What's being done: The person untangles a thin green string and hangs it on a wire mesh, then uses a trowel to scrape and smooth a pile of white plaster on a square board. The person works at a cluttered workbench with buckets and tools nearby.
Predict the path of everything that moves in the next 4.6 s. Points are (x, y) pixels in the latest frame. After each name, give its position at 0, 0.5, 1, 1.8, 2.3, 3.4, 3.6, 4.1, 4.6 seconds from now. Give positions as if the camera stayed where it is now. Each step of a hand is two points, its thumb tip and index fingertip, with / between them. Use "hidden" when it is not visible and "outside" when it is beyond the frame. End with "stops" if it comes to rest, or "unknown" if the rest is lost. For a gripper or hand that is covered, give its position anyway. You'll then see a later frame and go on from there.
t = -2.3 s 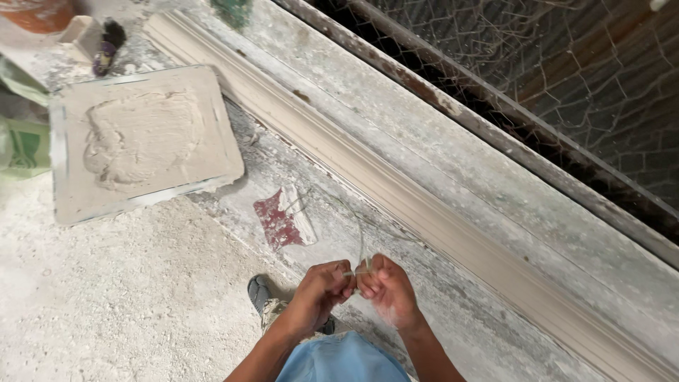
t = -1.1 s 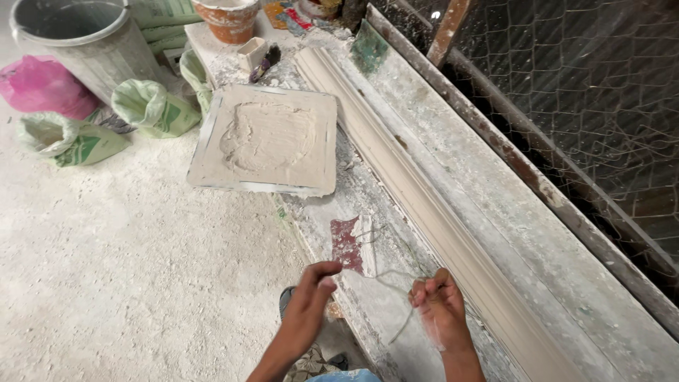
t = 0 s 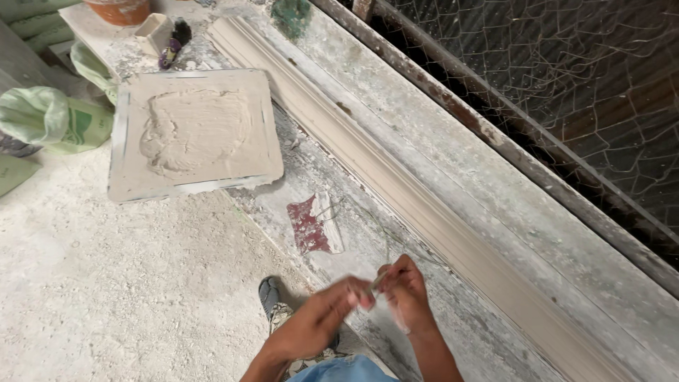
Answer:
thin green string: (376, 284) (349, 290) (377, 296) (367, 278) (327, 236) (335, 208) stops
thin green string: (366, 215) (366, 215) (366, 215) (366, 215) (384, 252) (383, 293) (383, 278) (389, 281) (375, 282)
left hand: (355, 292)/(367, 301) (338, 260)/(333, 265) (360, 298)/(366, 314) (347, 279)/(349, 282) (328, 235)/(322, 226) (367, 272)/(373, 284) (374, 279)/(381, 294) (375, 277)/(372, 266) (348, 278)/(350, 271)
right hand: (386, 274)/(393, 275) (363, 305)/(369, 305) (391, 289)/(397, 291) (386, 274)/(386, 275) (383, 267)/(388, 270) (401, 267)/(389, 271) (391, 268)/(376, 270) (384, 272)/(373, 276) (398, 282)/(385, 272)

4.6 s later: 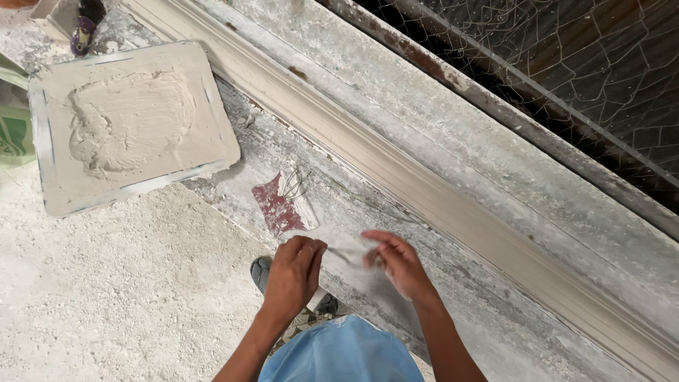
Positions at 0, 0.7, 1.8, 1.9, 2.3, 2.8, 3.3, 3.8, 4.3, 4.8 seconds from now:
thin green string: (344, 256) (353, 250) (350, 262) (348, 261) (354, 257) (350, 254) (351, 255) (352, 249) (361, 252) (359, 253)
left hand: (320, 254)/(321, 246) (349, 266)/(346, 264) (353, 273)/(356, 270) (350, 264)/(353, 267) (349, 254)/(352, 257) (346, 259)/(350, 253) (351, 260)/(356, 259) (349, 254)/(350, 254) (361, 257)/(360, 255) (353, 258)/(351, 251)
right hand: (374, 248)/(361, 240) (359, 248)/(350, 250) (355, 269)/(356, 270) (356, 263)/(361, 263) (358, 259)/(362, 250) (357, 257)/(359, 256) (358, 254)/(354, 249) (355, 256)/(354, 253) (368, 251)/(365, 251) (375, 246)/(373, 239)

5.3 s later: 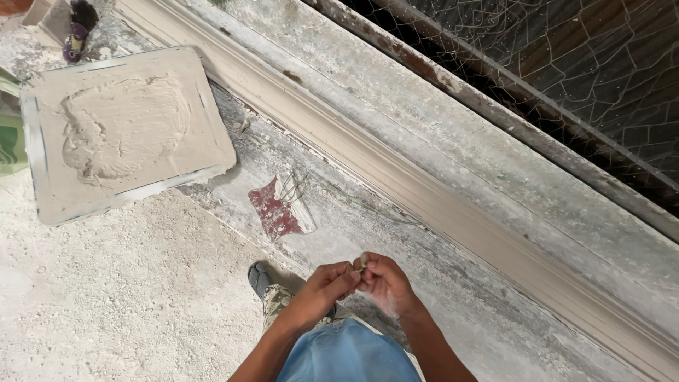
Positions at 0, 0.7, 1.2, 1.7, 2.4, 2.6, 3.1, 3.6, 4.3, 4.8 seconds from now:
thin green string: (360, 267) (350, 251) (333, 262) (363, 273) (356, 251) (350, 275) (274, 261) (278, 237) (250, 242) (237, 238)
left hand: (351, 273)/(354, 287) (329, 250)/(340, 251) (329, 243)/(336, 239) (356, 290)/(364, 297) (329, 250)/(345, 254) (345, 294)/(348, 299) (256, 239)/(257, 243) (272, 247)/(282, 253) (241, 258)/(252, 264) (227, 220)/(225, 223)
right hand: (372, 262)/(374, 275) (379, 249)/(370, 245) (352, 285)/(360, 286) (374, 253)/(377, 256) (375, 247)/(379, 255) (359, 256)/(368, 252) (299, 267)/(309, 265) (292, 224)/(297, 226) (271, 212)/(278, 213) (261, 243)/(269, 243)

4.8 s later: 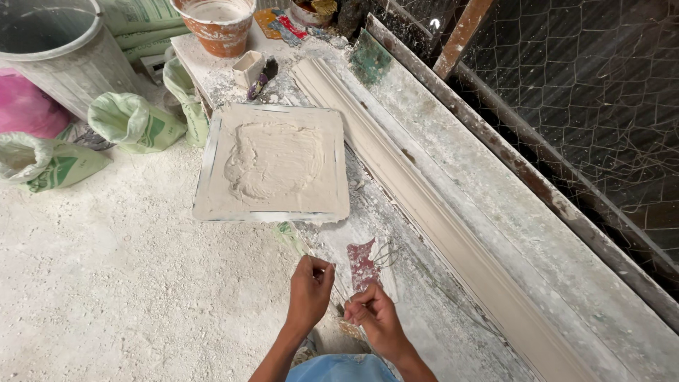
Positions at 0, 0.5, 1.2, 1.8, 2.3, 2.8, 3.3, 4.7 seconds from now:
thin green string: (339, 291) (377, 309) (354, 294) (362, 296) (388, 327) (385, 262) (397, 251) (397, 251)
thin green string: (436, 286) (436, 286) (436, 286) (436, 286) (436, 286) (461, 295) (425, 284) (414, 278)
left hand: (333, 269)/(329, 271) (371, 327)/(370, 335) (343, 275)/(341, 267) (353, 290)/(350, 294) (372, 326)/(367, 329) (370, 261)/(374, 261) (404, 306)/(408, 283) (387, 290)/(396, 268)
right hand: (356, 302)/(361, 305) (382, 289)/(385, 294) (374, 306)/(377, 309) (375, 293)/(378, 294) (406, 326)/(407, 332) (441, 295)/(444, 293) (427, 285)/(421, 280) (399, 287)/(389, 294)

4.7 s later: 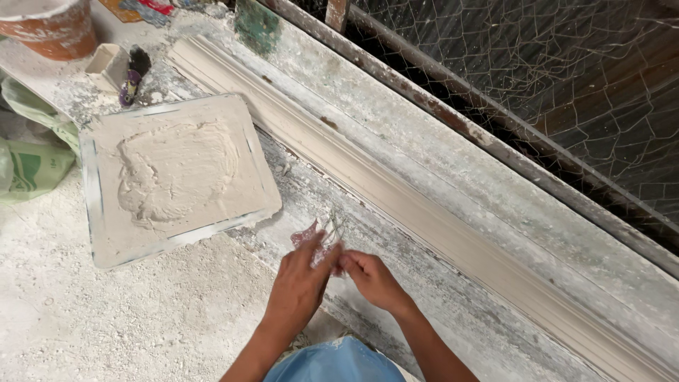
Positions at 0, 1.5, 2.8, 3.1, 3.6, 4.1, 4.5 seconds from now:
thin green string: (341, 258) (346, 377) outside outside outside (479, 375) (475, 381)
left hand: (326, 271)/(329, 246) (347, 356)/(349, 341) (402, 319)/(401, 318) (407, 325)/(405, 316) (391, 316)/(395, 316) (404, 310)/(400, 310) (402, 319)/(398, 308)
right hand: (343, 260)/(336, 269) (339, 309)/(331, 312) (409, 319)/(418, 317) (406, 311)/(407, 308) (398, 323)/(395, 310) (411, 310)/(405, 304) (410, 307)/(403, 301)

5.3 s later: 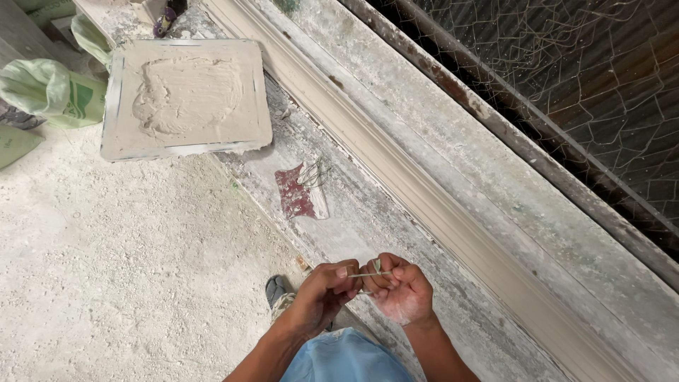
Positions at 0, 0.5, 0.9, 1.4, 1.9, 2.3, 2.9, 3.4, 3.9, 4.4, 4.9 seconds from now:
thin green string: (366, 275) (351, 257) (346, 269) (370, 285) (331, 271) (368, 282) (336, 267) (363, 269) (365, 257) (334, 247) (354, 237)
left hand: (346, 269)/(341, 286) (331, 254)/(343, 262) (342, 257)/(352, 252) (364, 308)/(368, 312) (322, 247)/(319, 243) (356, 298)/(361, 301) (326, 248)/(324, 247) (356, 267)/(351, 252) (356, 269)/(359, 271) (326, 228)/(329, 230) (346, 241)/(345, 245)
right hand: (397, 268)/(397, 280) (381, 258)/(379, 260) (366, 290)/(371, 290) (379, 269)/(384, 268) (349, 289)/(357, 289) (380, 268)/(385, 265) (359, 282)/(364, 284) (384, 264)/(390, 262) (375, 245)/(378, 245) (345, 254)/(350, 257) (372, 228)/(374, 231)

